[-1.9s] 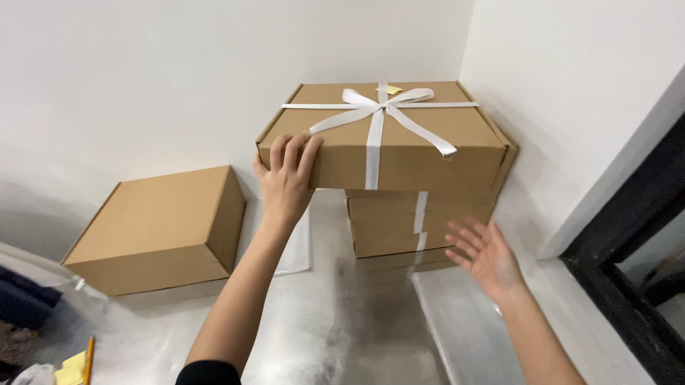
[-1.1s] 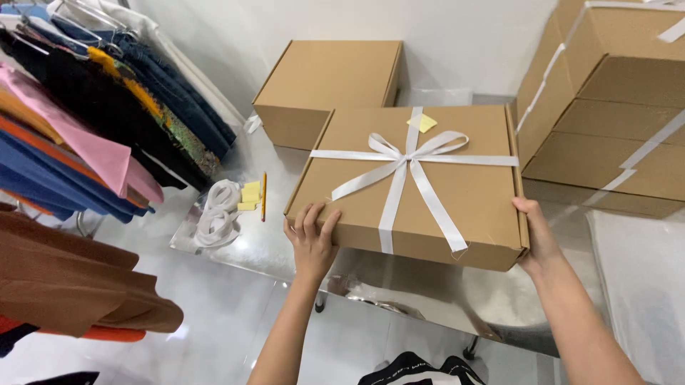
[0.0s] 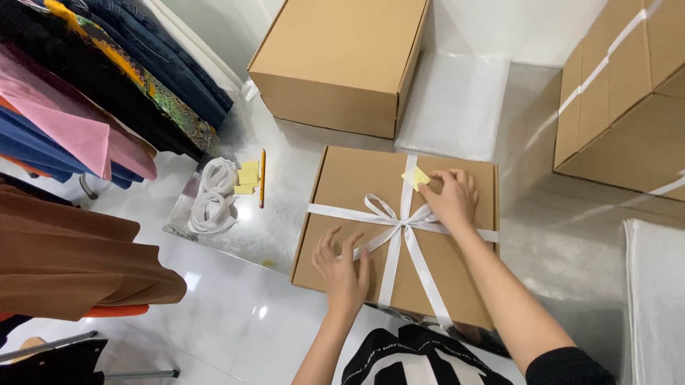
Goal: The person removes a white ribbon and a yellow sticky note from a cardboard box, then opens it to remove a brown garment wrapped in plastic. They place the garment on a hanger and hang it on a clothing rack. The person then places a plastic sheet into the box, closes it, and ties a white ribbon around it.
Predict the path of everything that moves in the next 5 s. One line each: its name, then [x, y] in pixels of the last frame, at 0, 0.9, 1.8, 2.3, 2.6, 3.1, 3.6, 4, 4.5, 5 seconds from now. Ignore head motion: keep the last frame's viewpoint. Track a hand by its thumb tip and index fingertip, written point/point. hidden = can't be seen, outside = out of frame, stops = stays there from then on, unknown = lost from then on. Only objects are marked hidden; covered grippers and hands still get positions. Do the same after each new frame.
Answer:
yellow sticky note: [415, 178] [413, 197] [327, 198] [323, 195] [319, 195] [316, 193] [297, 190] [274, 193] [254, 198] [235, 212]
left hand: [365, 251]/[361, 236] [356, 206]/[366, 189] [323, 202]/[331, 196] [323, 208]/[327, 187] [321, 200]/[324, 181] [318, 197]/[323, 182] [284, 180]/[304, 185] [274, 194]/[279, 183] [255, 199]/[257, 191] [232, 214]/[230, 205]
right hand: [420, 187]/[433, 175] [424, 205]/[425, 197] [349, 192]/[349, 191] [349, 190]/[350, 195] [340, 190]/[343, 191] [340, 189]/[347, 186] [314, 192]/[315, 197] [286, 197]/[294, 184] [265, 198]/[273, 186] [249, 206]/[249, 214]

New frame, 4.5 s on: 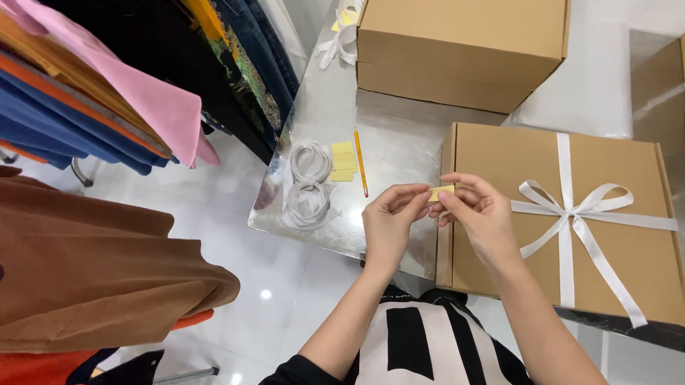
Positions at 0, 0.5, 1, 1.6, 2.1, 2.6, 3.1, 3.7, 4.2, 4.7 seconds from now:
yellow sticky note: [441, 194] [377, 209] [356, 222] [344, 168] [339, 164] stops
white ribbon: [569, 213] [569, 213] [569, 213] [569, 213] [569, 213] [555, 216] [562, 220] [569, 253] [603, 256] [588, 235]
left hand: [429, 194]/[426, 184] [370, 210]/[361, 199] [348, 221]/[348, 217] [337, 231]/[329, 218] [363, 218]/[364, 208] [511, 262]/[504, 240] [498, 325]/[487, 322] outside outside/[539, 370] [576, 301]/[556, 276]
right hand: [440, 193]/[442, 177] [386, 200]/[382, 209] [363, 220]/[363, 217] [351, 168]/[358, 167] [385, 169]/[387, 163] [591, 269]/[605, 266] [584, 272]/[596, 269] [600, 298]/[597, 298] outside outside

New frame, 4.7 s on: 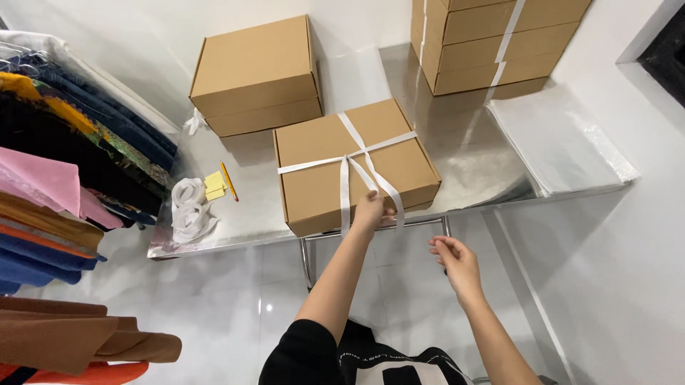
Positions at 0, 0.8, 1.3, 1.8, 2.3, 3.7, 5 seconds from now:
white ribbon: [362, 155] [366, 157] [377, 178] [371, 166] [358, 144] [312, 141] [350, 155]
left hand: [381, 200]/[374, 194] [415, 240]/[414, 236] [401, 314]/[402, 316] [373, 294]/[372, 283] [349, 197]/[351, 187] [242, 101]/[248, 99] [300, 185]/[294, 187]
right hand: [437, 243]/[433, 239] [445, 272]/[439, 267] [426, 260]/[427, 250] [470, 254]/[469, 245] [425, 187]/[421, 183] [374, 138]/[372, 138] [440, 164]/[453, 174]

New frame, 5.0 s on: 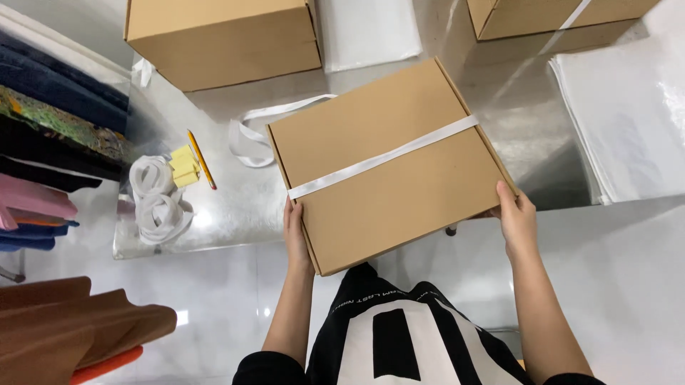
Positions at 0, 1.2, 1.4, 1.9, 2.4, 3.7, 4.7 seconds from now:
brown cardboard box: [390, 166] [487, 234] [537, 258] [574, 210] [481, 147] outside outside
white ribbon: [369, 164] [473, 199] [418, 205] [349, 255] [312, 316] outside outside
left hand: [300, 198]/[291, 189] [479, 197]/[463, 190] [432, 151]/[422, 157] [293, 192]/[299, 199] [284, 280]/[298, 273] outside outside
right hand: [494, 179]/[503, 184] [586, 262]/[565, 253] [657, 279]/[612, 267] outside/[652, 220] [489, 196]/[485, 200] outside outside

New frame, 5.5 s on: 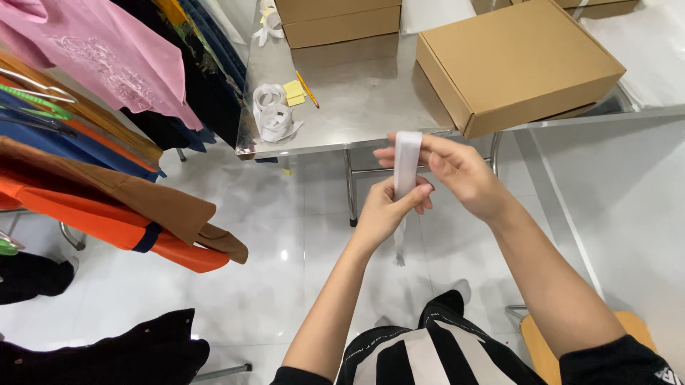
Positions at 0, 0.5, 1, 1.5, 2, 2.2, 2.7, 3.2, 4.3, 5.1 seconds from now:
white ribbon: [406, 169] [387, 179] [404, 189] [410, 187] [398, 188] [409, 200] [428, 194] [419, 190] [415, 198] [385, 203]
left hand: [433, 187]/[433, 192] [380, 151]/[416, 144] [368, 181]/[402, 207] [384, 181]/[435, 192] [373, 163]/[413, 150] [370, 171]/[407, 167] [422, 205]/[438, 206] [437, 227]/[430, 214] [381, 180]/[423, 193] [405, 213]/[404, 212]
right hand: [429, 157]/[388, 138] [432, 154]/[370, 192] [425, 171]/[388, 182] [427, 159]/[380, 160] [417, 185]/[391, 223] [428, 193]/[399, 223] [450, 171]/[409, 167] [454, 175]/[398, 176] [460, 158]/[391, 178] [414, 178]/[375, 206]

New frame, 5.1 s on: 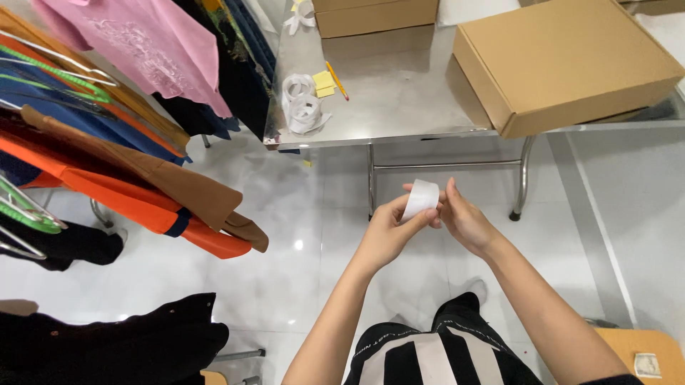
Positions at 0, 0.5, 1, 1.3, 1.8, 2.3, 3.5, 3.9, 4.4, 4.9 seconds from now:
brown cardboard box: [565, 62] [565, 62] [565, 62] [565, 62] [565, 62] [565, 62] [572, 71] [597, 53] [566, 23] [554, 13]
white ribbon: [421, 200] [354, 170] [281, 126] [280, 118] stops
left hand: [444, 212]/[441, 211] [360, 170]/[361, 160] [279, 116]/[279, 122] [294, 115]/[279, 113] [283, 122]/[283, 121] [382, 169]/[387, 166] [508, 123]/[512, 125] [520, 114]/[505, 106] [476, 83]/[468, 74] [498, 74]/[497, 60]
right hand: [453, 177]/[409, 203] [384, 153]/[352, 179] [364, 83]/[347, 104] [373, 74]/[357, 94] [371, 80]/[357, 96] [472, 152]/[458, 153] [608, 110]/[601, 114] [655, 19]/[638, 38] outside outside

